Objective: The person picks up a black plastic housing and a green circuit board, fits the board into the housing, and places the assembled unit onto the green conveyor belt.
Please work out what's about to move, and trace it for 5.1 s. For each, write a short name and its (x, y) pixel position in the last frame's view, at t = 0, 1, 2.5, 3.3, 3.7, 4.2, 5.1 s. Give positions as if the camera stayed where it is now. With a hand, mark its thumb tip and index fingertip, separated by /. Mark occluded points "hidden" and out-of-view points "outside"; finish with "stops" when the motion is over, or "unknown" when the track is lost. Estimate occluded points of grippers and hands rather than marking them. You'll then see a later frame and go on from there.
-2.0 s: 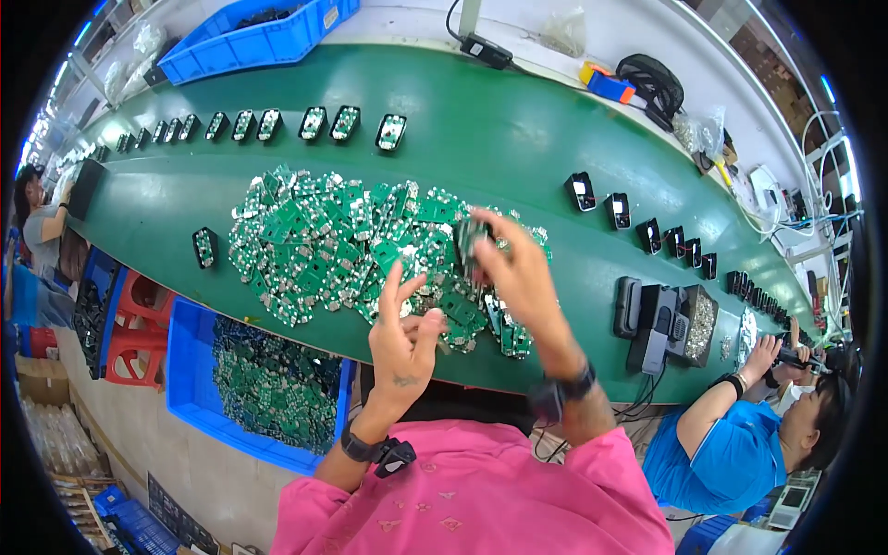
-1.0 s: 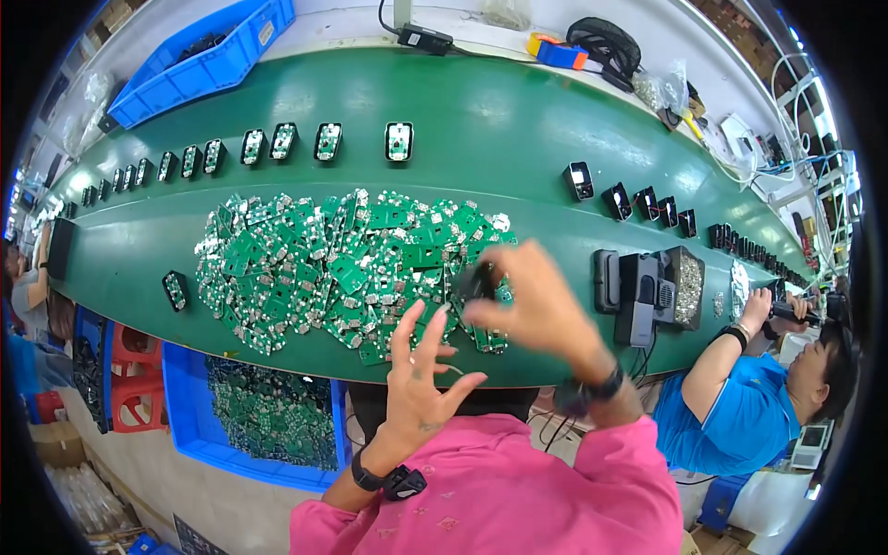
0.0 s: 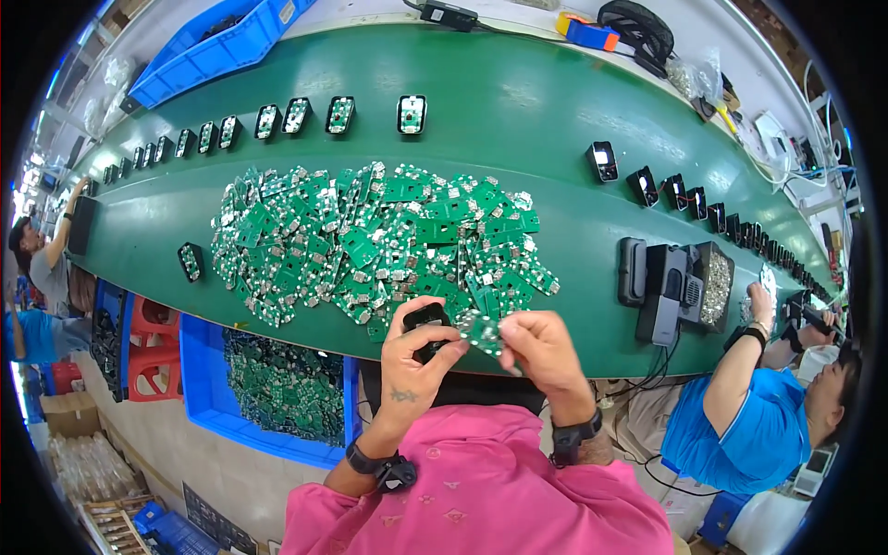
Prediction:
black plastic housing: (429, 330) (458, 335) (455, 327) (452, 319) (437, 322) (451, 328) (425, 312)
green circuit board: (480, 332) (468, 351) (460, 345) (457, 333) (457, 331) (455, 356) (424, 329)
left hand: (461, 346)/(457, 337) (465, 363)/(454, 300) (452, 350)/(457, 311) (448, 338)/(441, 295) (455, 351)/(437, 293) (452, 341)/(449, 296) (426, 315)/(422, 277)
right hand: (503, 323)/(498, 347) (484, 335)/(489, 344) (474, 357)/(481, 356) (466, 344)/(472, 338) (468, 333)/(479, 331) (465, 333)/(474, 348) (453, 324)/(465, 327)

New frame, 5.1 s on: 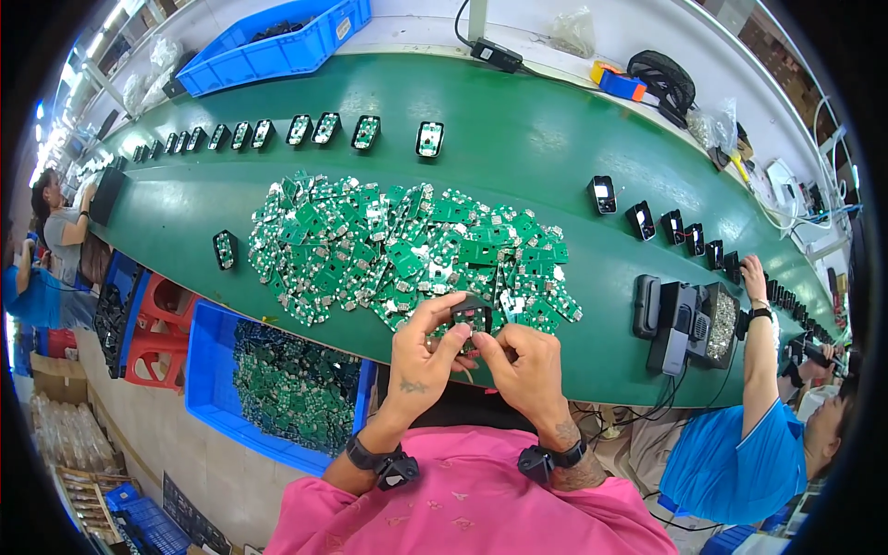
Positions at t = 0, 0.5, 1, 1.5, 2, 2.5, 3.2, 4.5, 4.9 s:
black plastic housing: (470, 319) (470, 320) (478, 324) (469, 144) (446, 139) stops
green circuit board: (469, 333) (470, 327) (471, 220) (469, 144) (446, 139) stops
black plastic housing: (602, 194) (602, 194) (602, 194) (602, 194) (602, 194) (550, 206) (483, 360) (463, 322) (470, 323)
left hand: (463, 327)/(460, 293) (463, 318)/(466, 293) (470, 326)/(472, 295) (462, 323)/(452, 302) (448, 323)/(440, 308) (477, 346)/(458, 316) (484, 402)/(483, 347) (471, 342)/(469, 335) (470, 335)/(473, 337)
right hand: (484, 339)/(494, 343) (480, 328)/(480, 291) (482, 331)/(484, 299) (477, 147)/(481, 138) (546, 178)/(536, 137) (562, 248)/(573, 202) (486, 381)/(484, 347) (503, 340)/(498, 327) (500, 344)/(493, 330)

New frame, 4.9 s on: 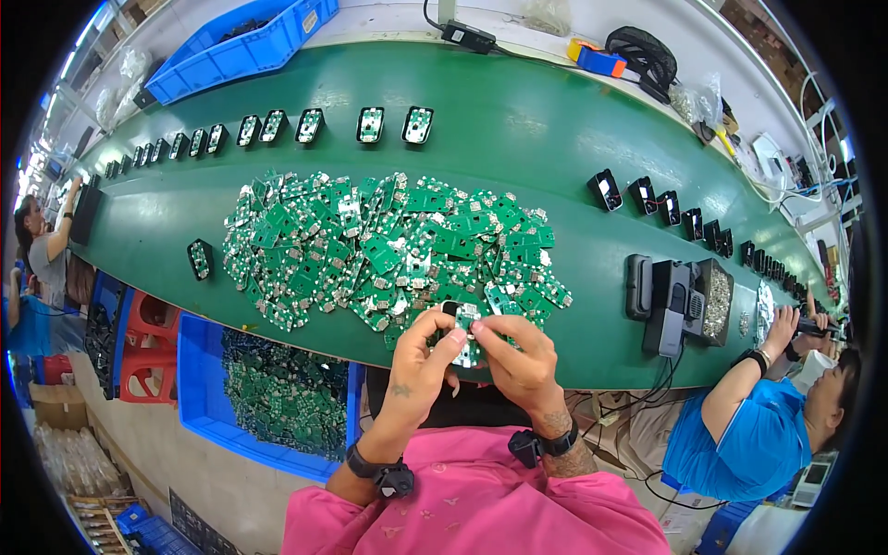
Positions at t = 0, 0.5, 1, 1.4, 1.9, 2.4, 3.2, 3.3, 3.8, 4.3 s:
black plastic housing: (447, 326) (473, 329) (484, 330) (500, 336) (492, 325) (473, 322) (477, 327) (480, 327) (485, 322) (453, 322)
green circuit board: (468, 336) (474, 332) (479, 350) (481, 350) (477, 336) (475, 334) (478, 343) (479, 343) (480, 342) (469, 325)
left hand: (455, 330)/(459, 331) (460, 341)/(450, 294) (466, 340)/(457, 294) (476, 350)/(472, 304) (474, 344)/(462, 301) (467, 343)/(451, 294) (468, 353)/(455, 305) (469, 353)/(455, 305) (469, 354)/(467, 310) (461, 340)/(436, 287)
right hand: (488, 337)/(479, 324) (492, 339)/(492, 337) (498, 343)/(496, 340) (499, 344)/(503, 333) (481, 347)/(484, 340) (482, 354)/(484, 348) (493, 357)/(499, 356) (495, 357)/(501, 356) (493, 354)/(498, 354) (491, 333)/(499, 333)

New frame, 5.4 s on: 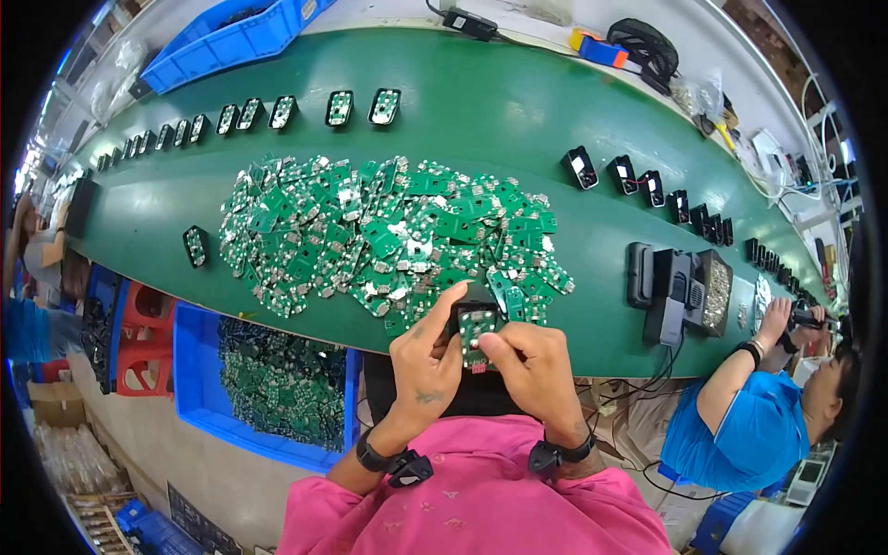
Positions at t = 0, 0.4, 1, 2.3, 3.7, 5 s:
black plastic housing: (476, 326) (470, 312) (463, 305) (454, 178) (422, 121) (422, 121)
green circuit board: (477, 337) (470, 323) (464, 320) (452, 179) (422, 121) (422, 121)
black plastic housing: (580, 168) (580, 168) (580, 168) (580, 168) (474, 312) (478, 326)
left hand: (457, 335)/(459, 282) (449, 336)/(455, 284) (443, 338)/(448, 285) (409, 296)/(392, 269) (459, 350)/(458, 323) (486, 363)/(463, 299)
right hand: (485, 341)/(497, 352) (478, 327)/(491, 343) (471, 328)/(484, 342) (461, 185)/(457, 162) (529, 335)/(540, 308) (497, 338)/(506, 336)

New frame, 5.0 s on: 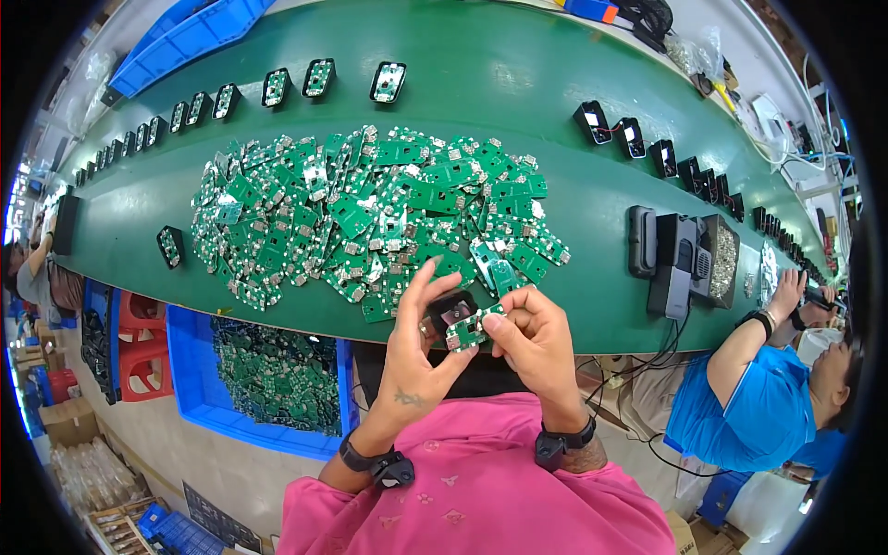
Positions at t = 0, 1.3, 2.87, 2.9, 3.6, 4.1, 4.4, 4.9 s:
black plastic housing: (454, 316) (463, 294) (464, 290) (464, 291) (452, 283) (464, 291) (477, 303) (470, 296)
green circuit board: (472, 329) (467, 312) hidden hidden (456, 300) (470, 315) (495, 330) (472, 326)
left hand: (475, 346)/(447, 277) (465, 323)/(451, 269) (453, 321)/(462, 268) (453, 321)/(465, 270) (453, 320)/(435, 260) (466, 329)/(452, 266) (477, 333)/(469, 273) (455, 324)/(452, 261)
right hand: (487, 317)/(497, 314) (477, 329)/(479, 323) (478, 324)/(481, 320) (478, 323)/(482, 320) (479, 302)/(488, 302) (490, 315)/(488, 319) (503, 309)/(507, 329) (482, 326)/(489, 340)

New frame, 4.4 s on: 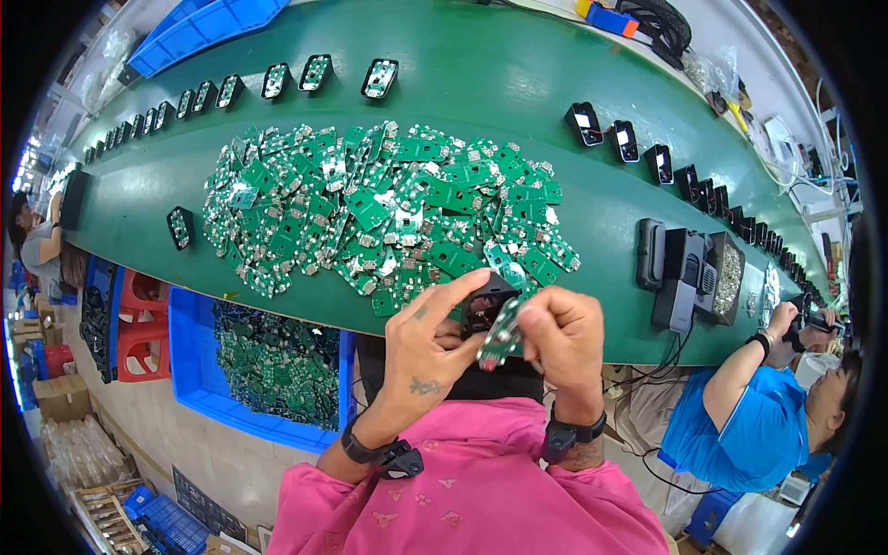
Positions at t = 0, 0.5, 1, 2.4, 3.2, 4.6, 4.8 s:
black plastic housing: (487, 302) (480, 295) (479, 284) (470, 295) (461, 208) hidden hidden
green circuit board: (502, 330) (480, 325) (480, 302) (470, 298) (459, 209) hidden hidden
black plastic housing: (584, 125) (584, 125) (584, 125) (584, 125) (584, 125) (480, 291) (475, 297)
left hand: (484, 333)/(480, 272) (463, 323)/(464, 260) (463, 316)/(464, 260) (458, 292)/(453, 259) (412, 251)/(396, 217) (462, 326)/(466, 292) (470, 327)/(473, 310)
right hand: (511, 310)/(515, 331) (490, 326)/(496, 340) (496, 296)/(505, 317) (479, 304)/(484, 273) (469, 196)/(463, 166) (532, 290)/(540, 247) (537, 276)/(539, 250)

